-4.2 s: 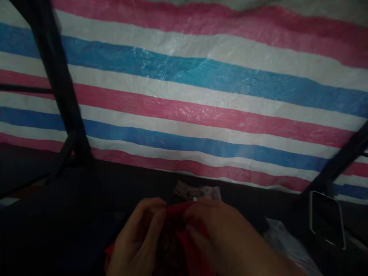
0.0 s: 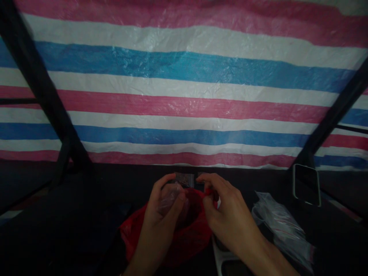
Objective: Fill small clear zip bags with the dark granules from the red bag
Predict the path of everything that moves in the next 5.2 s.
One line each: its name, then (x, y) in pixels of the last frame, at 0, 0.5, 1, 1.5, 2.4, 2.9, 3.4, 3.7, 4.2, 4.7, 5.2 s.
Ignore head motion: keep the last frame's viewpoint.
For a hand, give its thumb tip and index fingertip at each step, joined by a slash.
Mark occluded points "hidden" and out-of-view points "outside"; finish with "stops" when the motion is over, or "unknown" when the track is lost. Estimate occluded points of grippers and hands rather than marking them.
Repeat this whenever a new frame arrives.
small clear zip bag: (171, 199) (166, 196) (167, 202) (250, 175) (260, 193) stops
small clear zip bag: (202, 176) (202, 176) (202, 176) (202, 176) (201, 178) (207, 171) (177, 188) (180, 191) (184, 200) (164, 196) (171, 201)
left hand: (184, 188)/(173, 176) (181, 186)/(167, 171) (169, 185)/(162, 175) (160, 188)/(158, 173) (177, 192)/(177, 187) (183, 195)/(184, 193) (182, 192)/(182, 192) (186, 194)/(182, 197) (192, 202)/(182, 213) (159, 182)/(170, 185) (178, 196)/(165, 180)
right hand: (210, 197)/(194, 182) (212, 199)/(195, 187) (184, 196)/(179, 188) (260, 169)/(254, 167) (205, 178)/(207, 175) (201, 172)/(199, 170) (184, 201)/(174, 189) (184, 195)/(178, 192) (191, 195)/(181, 187) (184, 202)/(170, 195) (203, 197)/(189, 180)

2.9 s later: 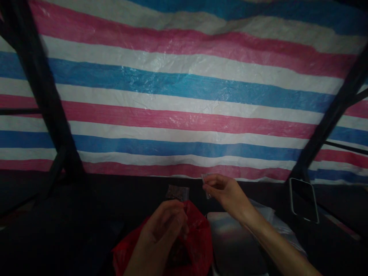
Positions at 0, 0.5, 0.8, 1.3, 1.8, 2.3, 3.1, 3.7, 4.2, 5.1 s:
small clear zip bag: (206, 186) (177, 204) (181, 208) (185, 218) (164, 213) (171, 218) (176, 220) (172, 219) (174, 222) (170, 219)
left hand: (182, 212)/(183, 209) (182, 209)/(180, 208) (185, 211)/(181, 214) (191, 220)/(180, 232) (158, 197)/(168, 201) (177, 213)/(163, 195) (181, 211)/(170, 191) (178, 211)/(166, 189) (178, 212)/(166, 190) unknown
right hand: (200, 186)/(198, 183) (183, 218)/(173, 206) (183, 212)/(178, 209) (190, 211)/(181, 203) (183, 220)/(170, 212) (202, 214)/(188, 195) (202, 208)/(190, 193) (201, 209)/(190, 194) (204, 209)/(191, 194) (177, 218)/(182, 201)

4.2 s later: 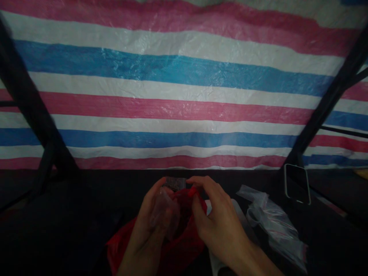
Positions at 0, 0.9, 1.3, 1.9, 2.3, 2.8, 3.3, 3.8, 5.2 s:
small clear zip bag: (164, 211) (160, 209) (190, 168) (245, 191) stops
small clear zip bag: (175, 183) (175, 183) (175, 183) (175, 183) (172, 183) (170, 185) (164, 188) (165, 193) (169, 193)
right hand: (198, 197)/(185, 184) (171, 208)/(176, 191) (206, 173)/(207, 166) (258, 185)/(252, 177) (183, 184)/(185, 179) (177, 183)/(180, 176) (179, 181)/(181, 168) (179, 208)/(169, 184) (168, 210)/(171, 194)

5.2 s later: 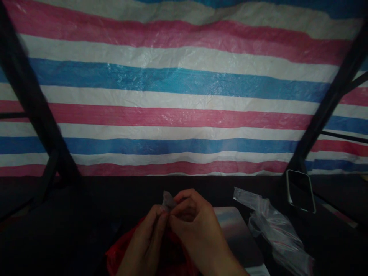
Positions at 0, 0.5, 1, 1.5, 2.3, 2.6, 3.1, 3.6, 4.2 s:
red plastic bag of dark granules: (167, 249) (167, 249) (167, 249) (162, 246) (171, 242) stops
small clear zip bag: (168, 202) (165, 204) (168, 209) (149, 207) (167, 213) (164, 211) (150, 212) (162, 209) (168, 208)
left hand: (170, 216)/(171, 216) (168, 210)/(169, 220) (163, 204)/(165, 229) (151, 197)/(158, 196) (173, 213)/(163, 191) (173, 212)/(162, 190) (155, 207)/(160, 189) (166, 206)/(162, 202) (158, 204)/(149, 199)
right hand: (168, 218)/(171, 202) (168, 215)/(166, 202) (179, 207)/(168, 204) (182, 237)/(170, 226) (201, 201)/(189, 190) (201, 201)/(189, 189) (189, 224)/(169, 213) (185, 204)/(178, 206) (192, 211)/(183, 193)

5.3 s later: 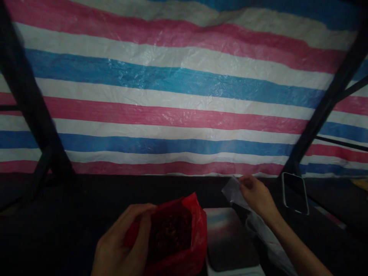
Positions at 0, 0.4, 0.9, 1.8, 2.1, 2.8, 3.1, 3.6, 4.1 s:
red plastic bag of dark granules: (170, 236) (170, 238) (163, 235) (160, 227) (164, 230) (165, 231) (167, 232) (167, 228) (165, 227)
left hand: (150, 208)/(154, 209) (150, 229)/(143, 215) (141, 203)/(128, 194) (116, 230)/(137, 218) (118, 236)/(142, 208) (119, 229)/(144, 206) (121, 228)/(145, 204) (129, 233)/(146, 203) (130, 216)/(141, 199)
right hand: (240, 182)/(236, 180) (194, 213)/(186, 193) (207, 213)/(191, 228) (194, 232)/(179, 205) (197, 233)/(185, 205) (201, 248)/(187, 217) (202, 254)/(191, 235) (201, 230)/(189, 211) (207, 247)/(186, 230)

